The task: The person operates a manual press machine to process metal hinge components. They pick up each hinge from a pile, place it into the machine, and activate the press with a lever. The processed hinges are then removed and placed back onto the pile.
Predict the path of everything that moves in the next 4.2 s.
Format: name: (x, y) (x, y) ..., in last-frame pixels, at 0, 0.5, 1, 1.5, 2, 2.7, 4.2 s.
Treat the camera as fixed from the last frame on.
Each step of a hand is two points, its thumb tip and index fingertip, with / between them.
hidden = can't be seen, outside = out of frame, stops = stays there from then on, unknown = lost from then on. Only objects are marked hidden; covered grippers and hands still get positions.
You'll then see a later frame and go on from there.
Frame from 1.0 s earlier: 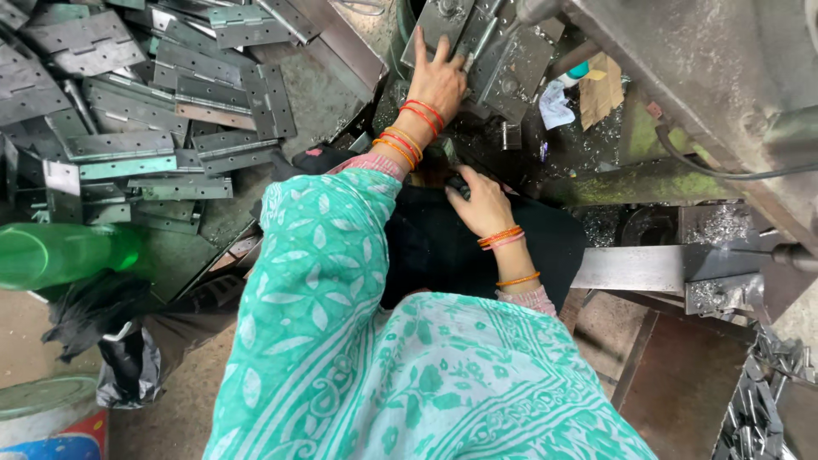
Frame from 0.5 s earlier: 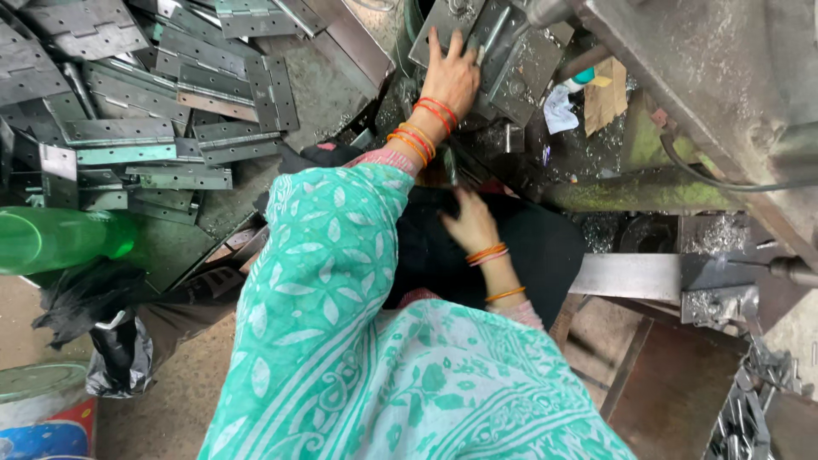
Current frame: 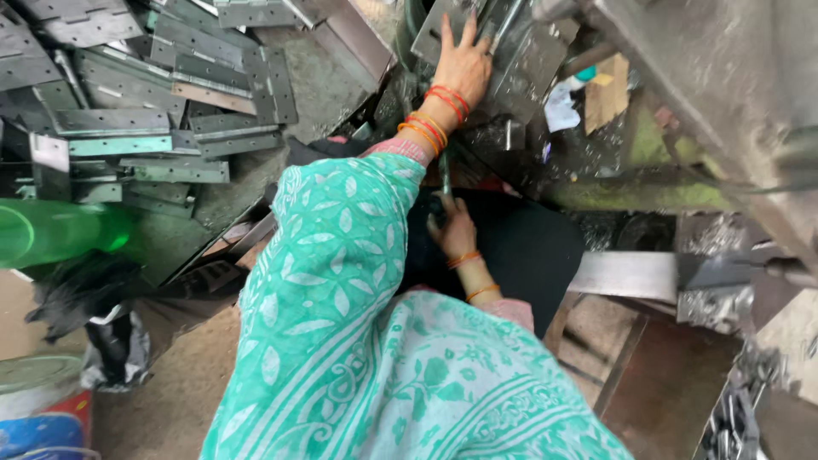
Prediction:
bent metal lever with black grip: (445, 176) (449, 176) (455, 162) (456, 154) (460, 159) (460, 159) (453, 165)
steel hinge with holes: (505, 28) (503, 27) (497, 36) (483, 62) (506, 93) (486, 66) (509, 28)
left hand: (486, 69)/(482, 60) (496, 42)/(494, 18) (484, 59)/(488, 35) (461, 108)/(458, 90) (483, 65)/(484, 50) (465, 107)/(470, 77) (493, 50)/(497, 32)
right hand: (427, 219)/(433, 194) (436, 214)/(444, 186) (449, 196)/(458, 175) (451, 188)/(457, 167) (509, 133)/(528, 114) (471, 146)/(483, 108) (442, 207)/(455, 180)

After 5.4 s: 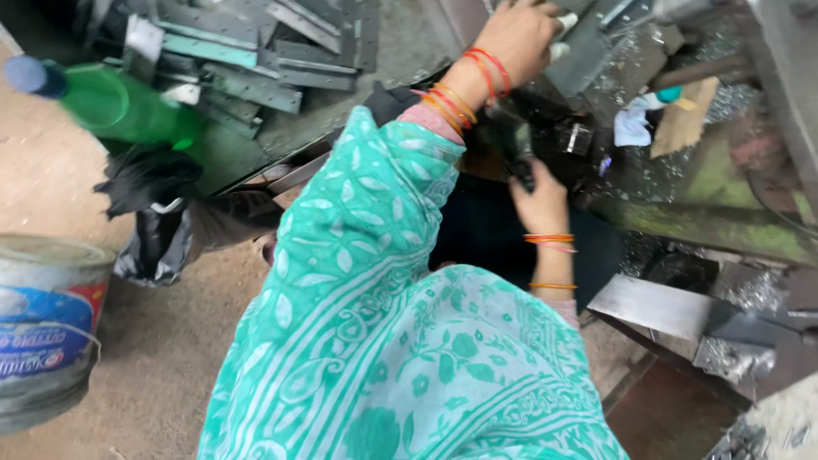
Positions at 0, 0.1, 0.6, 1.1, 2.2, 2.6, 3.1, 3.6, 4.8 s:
bent metal lever with black grip: (520, 141) (521, 133) (523, 129) (518, 129) (498, 165) (518, 147) (510, 158) (498, 167) (517, 145)
steel hinge with holes: (358, 32) (358, 32) (358, 32) (372, 16) (587, 47) (591, 41) (596, 36) (597, 43) (579, 54)
left hand: (566, 50)/(569, 24) (492, 35)/(488, 22) (362, 37)/outside (370, 18)/outside (537, 107)/(570, 75) (560, 73)/(553, 62) (560, 64)/(563, 55) (568, 68)/(575, 52) (529, 99)/(522, 90)
right hand: (511, 179)/(523, 158) (519, 171)/(531, 151) (518, 172)/(529, 152) (504, 174)/(516, 155) (469, 204)/(484, 179) (504, 185)/(518, 165) (486, 200)/(505, 172) (470, 206)/(481, 185) (500, 179)/(512, 161)

